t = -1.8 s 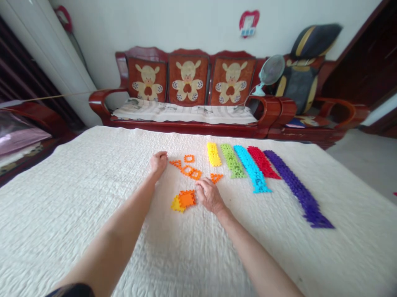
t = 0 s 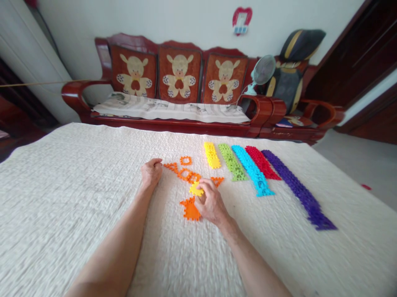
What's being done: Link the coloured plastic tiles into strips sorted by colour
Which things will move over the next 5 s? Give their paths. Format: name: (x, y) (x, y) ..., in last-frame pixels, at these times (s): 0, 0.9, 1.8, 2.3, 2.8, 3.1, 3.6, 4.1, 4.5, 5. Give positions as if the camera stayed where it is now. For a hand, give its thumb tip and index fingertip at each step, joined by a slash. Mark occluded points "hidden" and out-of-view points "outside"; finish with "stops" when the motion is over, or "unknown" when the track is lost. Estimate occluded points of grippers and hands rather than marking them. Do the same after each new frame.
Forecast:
yellow plastic tile: (196, 190) (216, 166) stops
orange triangle tile: (172, 167) (172, 167) (172, 167) (172, 167) (172, 167) (172, 167) (172, 167) (174, 166) (215, 177) (213, 186)
orange triangle tile: (217, 181) (217, 181) (217, 181) (217, 181) (217, 181) (217, 181) (217, 181) (217, 181) (217, 181) (211, 190)
right hand: (199, 197)/(197, 190) (218, 173)/(215, 161) (213, 169)/(215, 159) (206, 174)/(199, 172) (195, 184)/(188, 177) (196, 185)/(191, 180) (174, 172)/(170, 166) (177, 170)/(172, 162) (219, 182)/(211, 171) (217, 189)/(209, 184)

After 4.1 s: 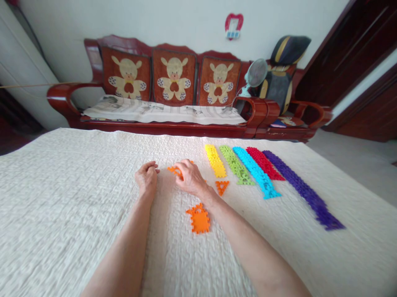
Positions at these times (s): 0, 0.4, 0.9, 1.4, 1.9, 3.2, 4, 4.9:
orange triangle tile: (176, 171) (219, 180) (219, 191) (211, 203) stops
orange triangle tile: (221, 187) (221, 187) (218, 195) (212, 208) stops
orange square frame tile: (188, 164) (188, 164) (188, 164) (188, 164) (199, 165) (226, 189) (229, 203) (229, 205)
left hand: (153, 169)/(156, 162) (154, 169)/(156, 163) (154, 169)/(157, 163) (154, 169)/(157, 163) (154, 169)/(158, 163) (155, 170)/(158, 164) (166, 186)/(172, 182) (165, 182)/(171, 177)
right hand: (180, 175)/(173, 166) (224, 185)/(216, 175) (223, 194)/(214, 188) (202, 178)/(197, 178) (203, 167)/(198, 164) (223, 192)/(223, 183) (229, 198)/(226, 196) (225, 195)/(217, 185)

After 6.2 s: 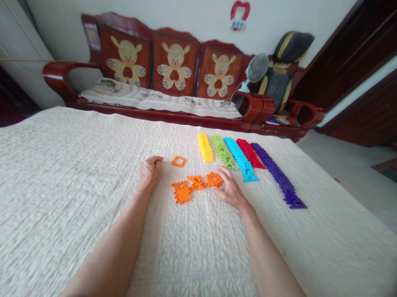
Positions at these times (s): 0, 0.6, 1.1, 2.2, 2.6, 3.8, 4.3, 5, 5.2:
orange triangle tile: (196, 181) (196, 181) (196, 181) (196, 181) (196, 181) (209, 173) stops
orange square frame tile: (212, 183) (215, 182) (213, 181) (219, 185) (216, 187) (214, 193) stops
orange square frame tile: (215, 178) (215, 179) (213, 179) (223, 181) (220, 185) (220, 189) stops
right hand: (215, 187)/(213, 173) (216, 188)/(212, 182) (212, 186)/(209, 180) (224, 185)/(217, 179) (218, 193)/(212, 181) (214, 175)/(210, 171) (198, 192)/(186, 185) (200, 187)/(199, 186) (204, 184)/(201, 181)

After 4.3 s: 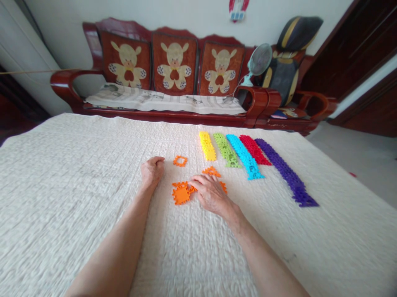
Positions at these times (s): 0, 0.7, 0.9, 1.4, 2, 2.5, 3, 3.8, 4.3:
orange triangle tile: (193, 187) (202, 185) (204, 181) (213, 171) stops
orange square frame tile: (223, 187) (223, 187) (223, 187) (223, 187) (223, 187) (215, 189) (217, 190) (218, 178) (216, 173)
right hand: (200, 191)/(187, 185) (202, 186)/(200, 185) (206, 183)/(202, 180) (213, 173)/(211, 167) (213, 172)/(212, 166) (214, 191)/(209, 179) (216, 196)/(213, 185) (218, 183)/(214, 179) (221, 177)/(220, 167)

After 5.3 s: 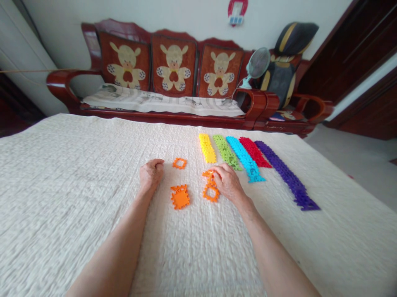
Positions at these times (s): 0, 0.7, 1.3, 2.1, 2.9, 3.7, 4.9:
orange square frame tile: (211, 193) (211, 194) (214, 193) (226, 193) (217, 185) (218, 184) (209, 181)
right hand: (216, 173)/(209, 171) (210, 200)/(214, 193) (219, 200)/(215, 186) (225, 198)/(224, 191) (216, 189)/(212, 180) (216, 190)/(215, 177) (190, 169)/(183, 164)

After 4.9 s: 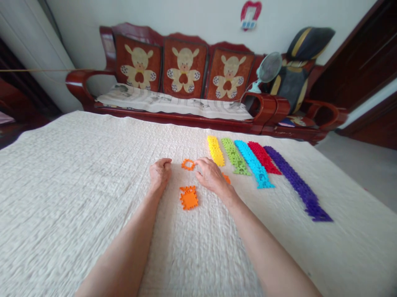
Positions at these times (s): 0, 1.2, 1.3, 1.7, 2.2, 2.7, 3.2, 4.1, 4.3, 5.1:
solid orange square tile: (189, 200) (189, 200) (189, 200) (189, 200) (189, 200) (189, 200) (189, 200) (220, 210) (221, 205) (212, 211)
orange square frame tile: (189, 165) (218, 201) (218, 200) (220, 198) (223, 192) (224, 190) stops
right hand: (199, 171)/(193, 165) (222, 203)/(222, 196) (216, 207)/(222, 199) (221, 205)/(220, 194) (228, 199)/(224, 186) (227, 199)/(228, 183) (206, 205)/(203, 195) (222, 202)/(226, 215) (215, 203)/(219, 202) (209, 216)/(210, 208)

